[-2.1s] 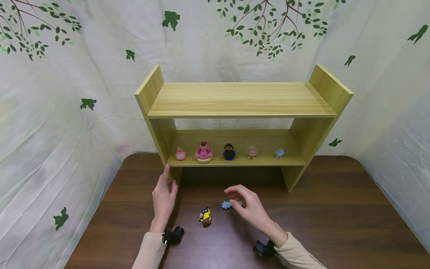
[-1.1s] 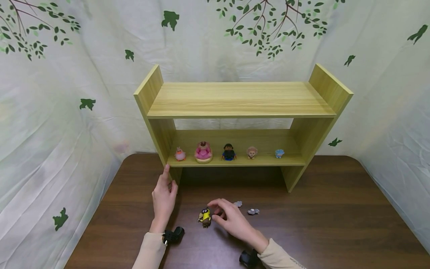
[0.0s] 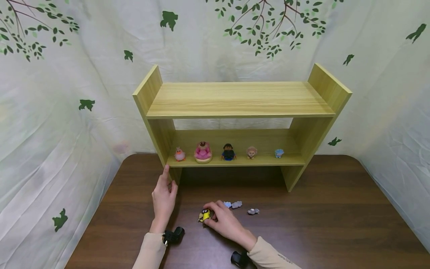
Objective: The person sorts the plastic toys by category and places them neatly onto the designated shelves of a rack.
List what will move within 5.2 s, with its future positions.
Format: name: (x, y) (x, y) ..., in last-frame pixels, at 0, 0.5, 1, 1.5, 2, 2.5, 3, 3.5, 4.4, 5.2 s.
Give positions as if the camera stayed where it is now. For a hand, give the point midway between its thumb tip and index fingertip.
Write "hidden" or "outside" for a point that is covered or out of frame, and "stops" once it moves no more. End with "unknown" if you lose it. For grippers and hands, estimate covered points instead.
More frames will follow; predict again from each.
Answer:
yellow minion figurine: (205, 216) (206, 216) (207, 215) (209, 203) (213, 192) (216, 183) (216, 174) (216, 163) (214, 143) (204, 127)
right hand: (198, 215) (198, 217) (199, 216) (202, 204) (206, 192) (209, 182) (210, 173) (210, 162) (208, 145) (197, 126)

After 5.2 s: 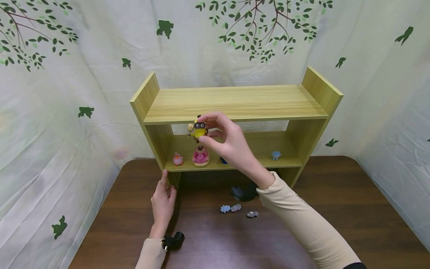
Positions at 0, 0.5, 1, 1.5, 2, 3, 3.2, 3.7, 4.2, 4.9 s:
yellow minion figurine: (200, 130) (192, 117) (186, 107) (179, 100) (174, 99) (169, 102) stops
right hand: (193, 129) (185, 117) (178, 109) (172, 100) (166, 97) (163, 99) (164, 99) (165, 97) (182, 96) (203, 108)

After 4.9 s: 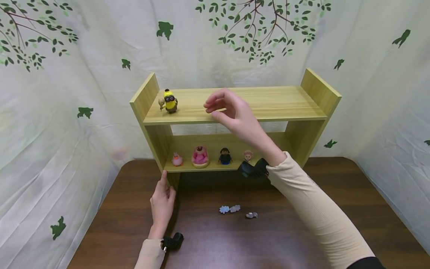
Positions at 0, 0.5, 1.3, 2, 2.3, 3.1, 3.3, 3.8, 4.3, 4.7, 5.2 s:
right hand: (202, 109) (213, 120) (219, 140) (223, 157) (223, 165) (220, 185) (219, 189) (219, 197) (219, 204) (218, 208) (217, 210)

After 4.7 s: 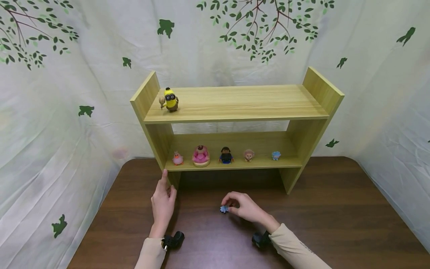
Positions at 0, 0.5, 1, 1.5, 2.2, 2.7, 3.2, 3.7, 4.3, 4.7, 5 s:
small light blue figurine: (224, 209) (225, 209) (224, 211) (225, 210) (222, 203) (221, 202) (223, 196) (224, 189) (226, 181) (225, 175) (223, 171)
right hand: (219, 207) (218, 209) (216, 212) (217, 209) (215, 203) (214, 201) (216, 195) (216, 189) (218, 180) (218, 175) (216, 171)

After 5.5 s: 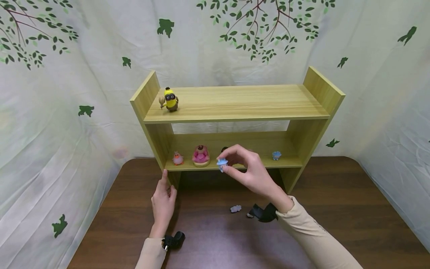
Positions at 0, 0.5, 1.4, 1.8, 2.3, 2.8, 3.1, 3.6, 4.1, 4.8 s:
small light blue figurine: (222, 164) (221, 156) (224, 139) (222, 127) (218, 116) (215, 107) (213, 103) (210, 98) (207, 95) (203, 97)
right hand: (215, 164) (215, 156) (218, 139) (216, 127) (212, 116) (208, 106) (206, 102) (202, 97) (200, 94) (196, 96)

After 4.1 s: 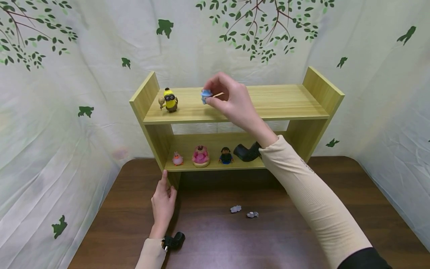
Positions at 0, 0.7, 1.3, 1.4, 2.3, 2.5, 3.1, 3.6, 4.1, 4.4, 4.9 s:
small light blue figurine: (206, 96) (203, 97) (202, 101) stops
right hand: (199, 94) (195, 96) (194, 100) (194, 101) (199, 98) (203, 98) (214, 102) (224, 110) (230, 118) (234, 127) (239, 144)

